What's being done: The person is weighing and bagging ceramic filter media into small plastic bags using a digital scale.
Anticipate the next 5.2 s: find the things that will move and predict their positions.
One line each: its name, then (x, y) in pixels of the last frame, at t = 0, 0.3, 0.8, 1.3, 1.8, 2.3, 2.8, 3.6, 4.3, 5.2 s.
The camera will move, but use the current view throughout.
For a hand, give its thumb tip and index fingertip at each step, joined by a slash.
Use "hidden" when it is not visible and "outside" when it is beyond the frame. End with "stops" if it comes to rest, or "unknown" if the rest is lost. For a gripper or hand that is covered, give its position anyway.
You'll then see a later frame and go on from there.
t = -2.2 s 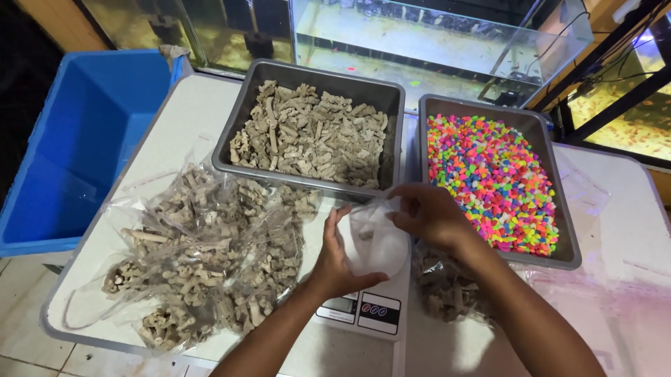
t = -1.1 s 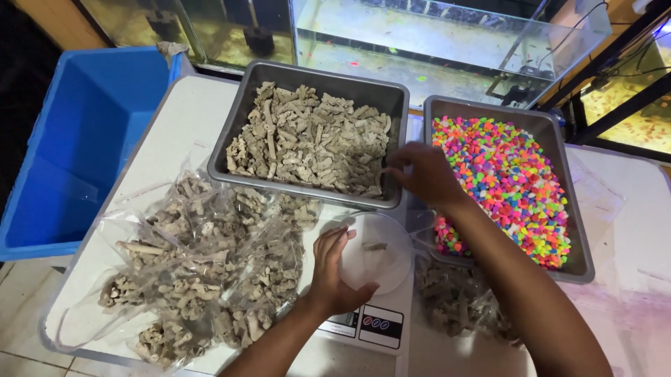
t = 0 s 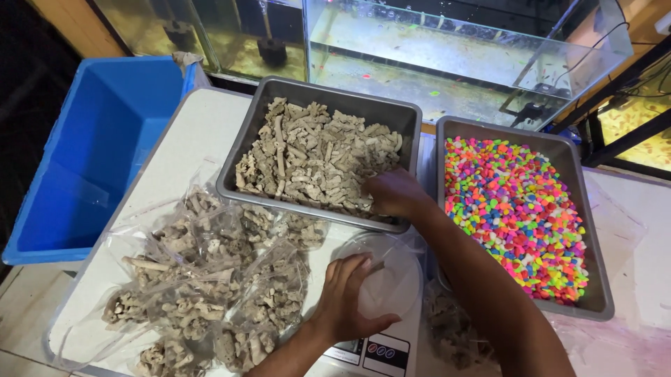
beige ceramic media piece: hidden hidden hidden (384, 186) (452, 246) (403, 257) (392, 260) (374, 265) stops
left hand: (398, 319)/(370, 262) (398, 318)/(369, 262) (396, 319)/(362, 255) (397, 319)/(365, 250) (399, 318)/(366, 249) (395, 315)/(368, 246) (392, 302)/(366, 244) (331, 254)/(329, 225) (313, 234)/(323, 224) (325, 241)/(328, 226)
right hand: (378, 207)/(369, 198) (381, 203)/(383, 206) (376, 208)/(364, 199) (383, 201)/(384, 187) (452, 256)/(450, 235) (410, 258)/(399, 237) (405, 247)/(394, 237) (433, 206)/(433, 214) (425, 212)/(429, 217) (414, 207)/(421, 209)

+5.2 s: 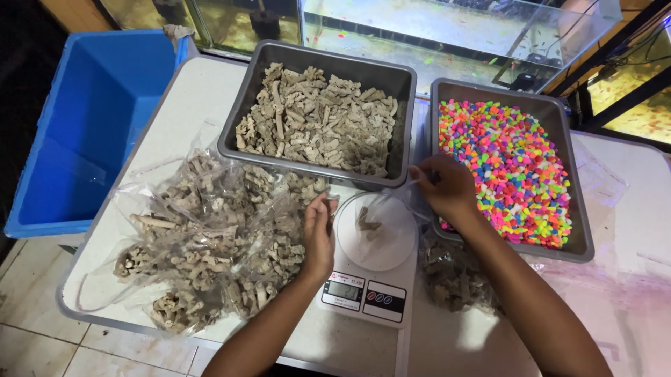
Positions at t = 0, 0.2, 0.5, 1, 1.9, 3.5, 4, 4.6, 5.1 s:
clear plastic bag: (379, 219) (381, 219) (382, 221) (383, 220) (386, 220) (396, 221) stops
chunky ceramic media piece: hidden hidden hidden hidden hidden (361, 162) (368, 212) (394, 241) (403, 268)
slim ceramic media piece: hidden hidden hidden hidden hidden (347, 169) (346, 218) (362, 252) (371, 271)
left hand: (323, 204)/(326, 192) (345, 206)/(336, 190) (349, 163)/(336, 150) (325, 122)/(317, 108) (328, 128)/(320, 96) (361, 171)/(358, 161) (354, 223)/(350, 208) (377, 252)/(377, 234) (395, 272)/(399, 258)
right hand: (409, 170)/(416, 174) (407, 175)/(414, 175) (412, 177)/(417, 177) stops

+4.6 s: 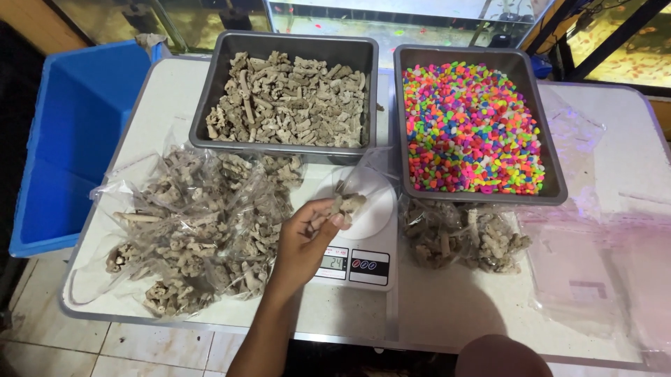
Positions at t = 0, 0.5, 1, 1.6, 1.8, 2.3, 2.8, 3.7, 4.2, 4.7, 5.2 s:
chunky ceramic media piece: (350, 204) (365, 230) (392, 169) (358, 189) stops
slim ceramic media piece: (323, 219) (336, 237) (320, 205) (323, 208) (337, 212) (359, 230) (391, 174) (367, 203) stops
left hand: (339, 218)/(340, 202) (360, 236)/(365, 223) (324, 206)/(324, 195) (333, 213)/(329, 200) (343, 221)/(337, 207) (358, 236)/(359, 221) (312, 217)/(332, 208) (323, 219)/(336, 210) (331, 223)/(341, 214) (330, 224)/(339, 209) (330, 225)/(325, 199)
right hand: (342, 236)/(345, 209) (379, 235)/(376, 222) (399, 164)/(406, 153) (393, 159)/(393, 150) (416, 180)/(422, 177) (375, 232)/(371, 223) (398, 172)/(399, 168) (378, 248)/(380, 251) (371, 249)/(371, 249) (371, 247)/(375, 237) (385, 243)/(404, 235)

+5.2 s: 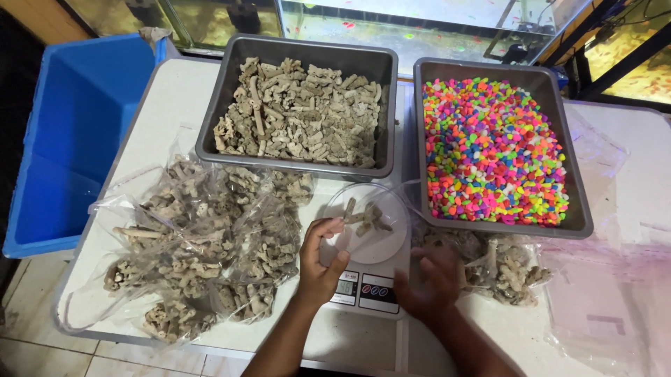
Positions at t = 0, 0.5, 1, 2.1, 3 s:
left hand: (345, 251)/(339, 220) (351, 249)/(346, 222) (349, 237)/(347, 219) (322, 110)/(324, 108) (407, 262)/(390, 221)
right hand: (400, 270)/(422, 264) (396, 264)/(408, 258) (393, 264)/(401, 258) (394, 268)/(398, 264) (416, 257)/(425, 259)

